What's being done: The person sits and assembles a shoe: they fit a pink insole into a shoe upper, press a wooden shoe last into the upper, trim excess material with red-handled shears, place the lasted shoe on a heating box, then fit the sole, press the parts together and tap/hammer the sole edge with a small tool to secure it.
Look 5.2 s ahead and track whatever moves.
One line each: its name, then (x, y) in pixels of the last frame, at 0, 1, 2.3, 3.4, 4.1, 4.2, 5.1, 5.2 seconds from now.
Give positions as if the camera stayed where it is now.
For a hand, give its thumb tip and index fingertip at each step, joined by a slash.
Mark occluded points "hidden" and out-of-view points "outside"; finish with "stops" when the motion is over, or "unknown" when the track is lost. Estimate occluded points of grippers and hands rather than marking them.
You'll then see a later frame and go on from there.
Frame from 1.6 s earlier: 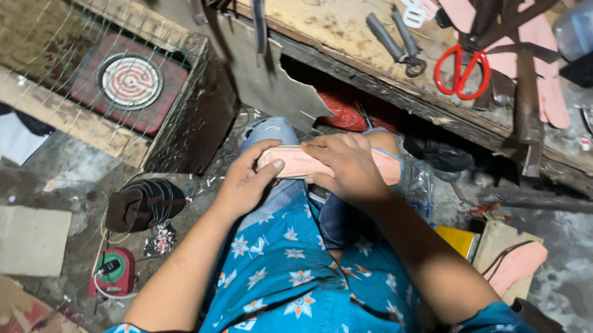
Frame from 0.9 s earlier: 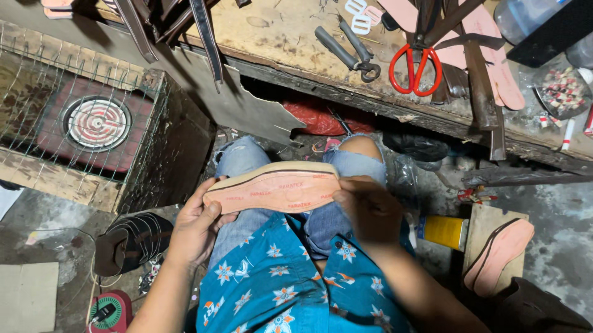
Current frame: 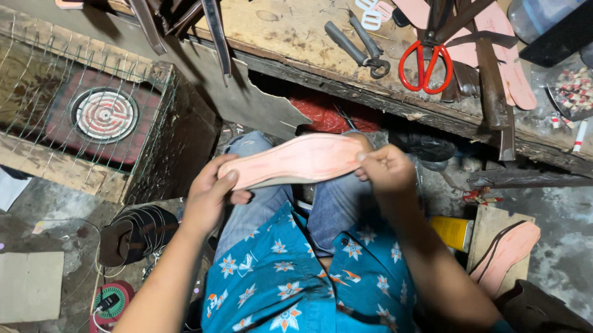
pink insole: (292, 159) (285, 166) (318, 172) (317, 177) stops
wooden shoe last: (283, 181) (281, 183) (312, 188) (310, 194) stops
grey-handled pincers: (362, 49) (362, 49) (359, 40) (420, 38) stops
left hand: (234, 173)/(236, 158) (271, 190)/(262, 153) (282, 195)/(274, 163) (278, 202)/(271, 169) stops
right hand: (362, 159)/(365, 162) (295, 180)/(289, 149) (358, 65)/(365, 47) (368, 27)/(368, 23) (369, 11)/(366, 13) (373, 13)/(369, 12) (358, 31)/(359, 26) (356, 33)/(358, 30)

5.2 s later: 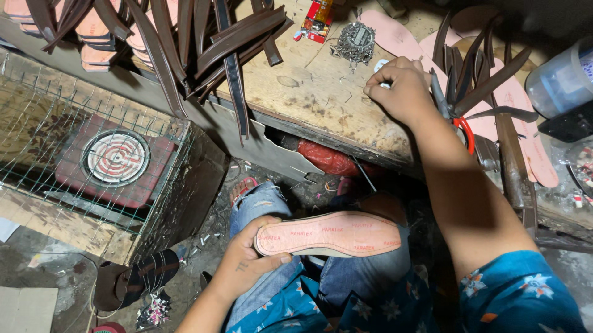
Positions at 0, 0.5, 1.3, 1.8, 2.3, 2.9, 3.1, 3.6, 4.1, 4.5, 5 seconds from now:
pink insole: (327, 234) (328, 233) (327, 233) (328, 232) (328, 231) (285, 236) (354, 235) (349, 237) (351, 237) (343, 239) (350, 238)
wooden shoe last: (320, 252) (321, 251) (320, 250) (320, 250) (321, 249) (300, 252) hidden hidden hidden hidden hidden
right hand: (370, 90)/(372, 87) (384, 71)/(389, 69) (378, 78)/(378, 70) (352, 102)/(352, 97) (362, 93)/(365, 92) (295, 227)/(293, 223) (279, 242)/(277, 237) (265, 245)/(269, 241) (264, 243)/(269, 241) (259, 255)/(264, 251) (265, 259)/(265, 246)

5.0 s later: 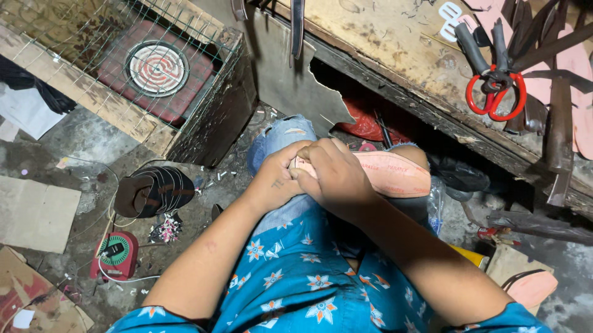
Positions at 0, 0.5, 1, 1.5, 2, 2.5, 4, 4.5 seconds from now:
pink insole: (385, 173) (384, 172) (388, 172) (386, 171) (388, 170) (390, 171) (334, 163) (360, 164)
wooden-handled hammer: (561, 118) (561, 118) (561, 118) (561, 118) (561, 118) (561, 118) (364, 181) (374, 184)
right hand: (301, 173)/(305, 159) (298, 172)/(303, 168) (303, 169)/(305, 160) (303, 170)/(304, 166) (302, 165)/(304, 159) (308, 171)/(307, 153) (360, 210)/(367, 185) (350, 208)/(355, 189)

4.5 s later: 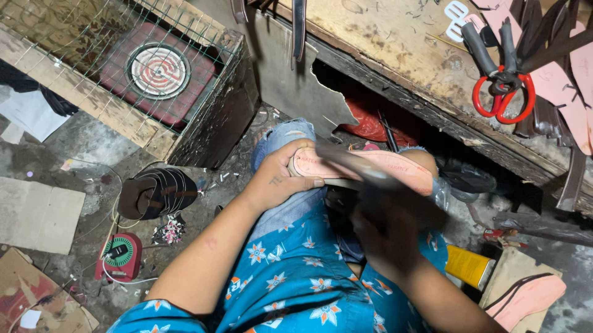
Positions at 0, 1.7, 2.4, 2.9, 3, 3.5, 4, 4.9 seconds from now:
pink insole: (361, 167) (345, 93) (336, 122) (345, 119) (346, 120) (342, 123) (343, 124) (361, 152)
wooden shoe last: (338, 183) (346, 169) (338, 184) (334, 190) (334, 191) (330, 192) (330, 192) (374, 166)
wooden-handled hammer: (375, 190) (562, 135) stops
left hand: (319, 185)/(320, 149) (342, 184)/(360, 177) (332, 194)/(354, 191) (342, 156)/(331, 113) (341, 156)/(333, 115) (332, 155)/(333, 131) (332, 156)/(334, 134) (355, 163)/(381, 174)
right hand: (351, 213)/(357, 194) outside (374, 146)/(359, 125) (361, 157)/(367, 133) (360, 160)/(365, 136) (351, 162)/(359, 126) (349, 164)/(357, 121) (372, 110)/(362, 120)

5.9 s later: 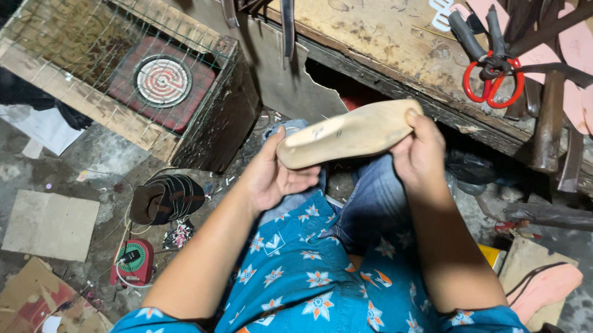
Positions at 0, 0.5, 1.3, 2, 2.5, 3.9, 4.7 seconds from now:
pink insole: (360, 153) (356, 149) (357, 153) (348, 152) (364, 150) (359, 127) (370, 141)
wooden shoe last: (347, 134) (361, 174) (349, 171) (376, 126) (369, 124) (370, 196) (366, 212)
wooden-handled hammer: (550, 116) (550, 116) (473, 142) (358, 173) (354, 180) (562, 118) (562, 118)
left hand: (279, 131)/(312, 150) (314, 165)/(308, 132) (320, 181)/(311, 143) (323, 173)/(312, 139) (323, 172)/(314, 137) (338, 162)/(384, 176) (337, 152)/(399, 181)
right hand: (410, 113)/(398, 106) (438, 181)/(440, 155) (462, 178)/(447, 158) (344, 201)/(342, 192) (344, 208)/(346, 199) (473, 142)/(466, 107) (410, 168)/(415, 120)

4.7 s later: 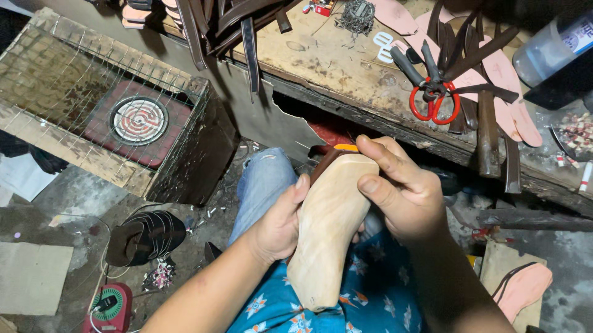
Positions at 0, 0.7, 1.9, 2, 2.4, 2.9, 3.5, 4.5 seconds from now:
pink insole: (326, 161) hidden (348, 134) (333, 161) (309, 152) (310, 163) (336, 194) (339, 182)
wooden shoe last: (329, 227) (332, 175) (315, 196) (303, 209) (291, 207) (290, 215) (317, 226) (269, 182)
left hand: (299, 174)/(359, 196) (308, 146)/(359, 162) (302, 185)/(325, 188) (299, 190)/(316, 165) (302, 172)/(302, 151) (302, 186)/(304, 166) (333, 240)/(348, 209) (344, 212)/(353, 185)
right hand: (361, 182)/(360, 140) (352, 113)/(339, 119) (358, 159)/(355, 146) (339, 187)/(337, 168) (329, 186)/(328, 157) (325, 194)/(327, 166) (373, 217)/(368, 190) (368, 213)/(373, 196)

